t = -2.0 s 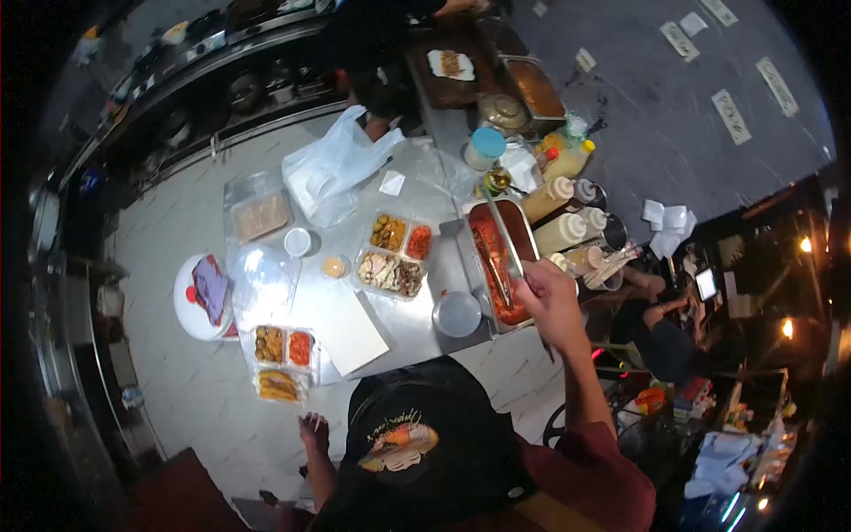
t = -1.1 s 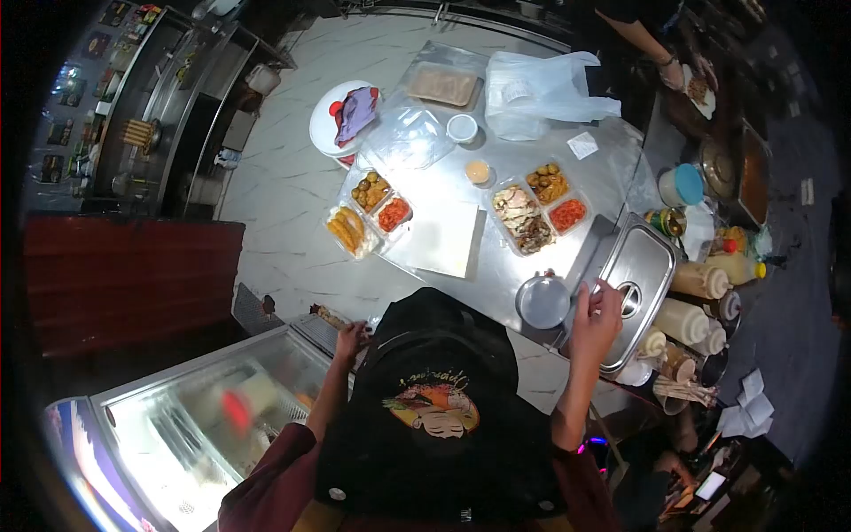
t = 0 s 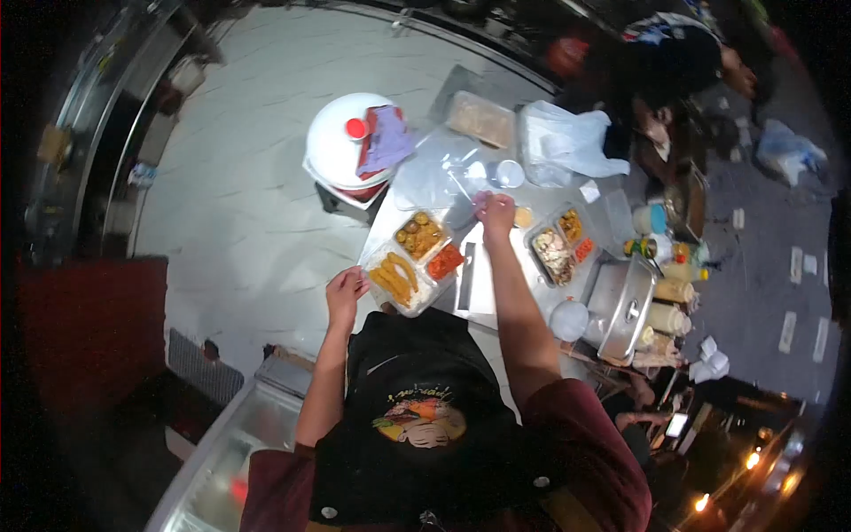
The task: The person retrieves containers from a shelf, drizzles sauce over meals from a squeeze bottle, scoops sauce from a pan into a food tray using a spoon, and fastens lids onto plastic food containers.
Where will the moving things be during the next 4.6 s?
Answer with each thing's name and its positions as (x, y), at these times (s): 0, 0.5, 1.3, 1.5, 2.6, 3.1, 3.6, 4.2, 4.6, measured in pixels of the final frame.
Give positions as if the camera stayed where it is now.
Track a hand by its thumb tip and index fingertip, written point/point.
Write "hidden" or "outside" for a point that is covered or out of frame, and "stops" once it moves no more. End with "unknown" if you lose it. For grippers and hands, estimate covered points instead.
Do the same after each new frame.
clear square tray lid: (445, 182) (423, 255) (413, 260) (409, 263) (407, 261) (414, 262) (418, 260) (415, 259) (415, 251)
left hand: (352, 271)/(358, 269) (360, 228)/(386, 227) (363, 261)/(357, 258) (365, 261)/(361, 259) (373, 284)/(369, 283) (404, 301)/(397, 225) (425, 274)/(407, 220) (431, 254)/(417, 214) (433, 244)/(415, 208)
right hand: (488, 192)/(492, 196) (483, 216)/(483, 209) (448, 224)/(445, 218) (448, 225)/(447, 220) (428, 217)/(429, 214) (410, 221)/(410, 211) (438, 228)/(448, 204) (434, 234)/(431, 208) (444, 247)/(454, 219)

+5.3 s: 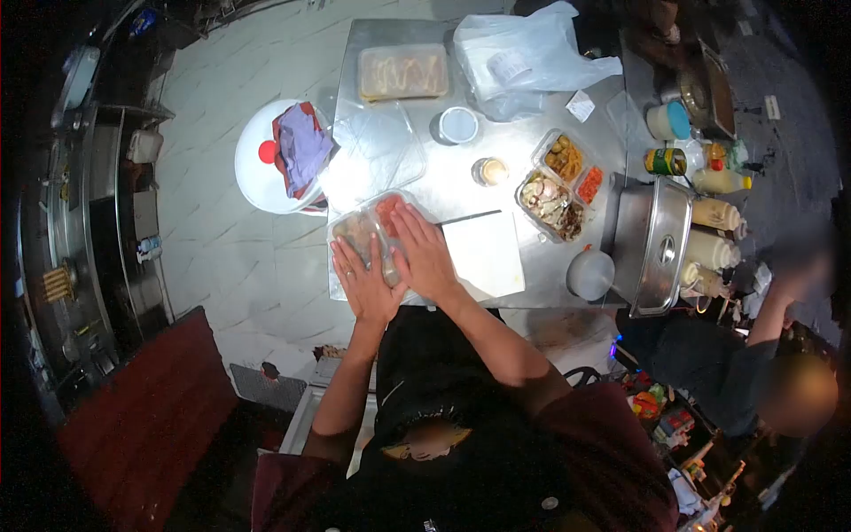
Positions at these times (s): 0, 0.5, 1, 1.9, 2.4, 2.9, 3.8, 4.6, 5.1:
clear square tray lid: (376, 245) (380, 245) (385, 252) (394, 252) stops
translucent rectangular container lid: (403, 72) (403, 72) (403, 72) (412, 72) (417, 75) (412, 90) (403, 84) (405, 68) (323, 125)
left hand: (406, 269)/(371, 235) (417, 280)/(373, 242) (393, 253)/(355, 226) (442, 96)/(467, 34) (445, 95)/(469, 42) (436, 100)/(460, 60) (436, 98)/(467, 52) (442, 43)/(443, 42) (285, 96)/(283, 92)
right hand: (393, 250)/(396, 212) (394, 249)/(398, 209) (428, 275)/(428, 239) (502, 306)/(495, 305) (518, 296)/(516, 297) (455, 76)/(450, 72) (437, 69)/(438, 71) (446, 64)/(447, 68) (498, 120)/(492, 133)

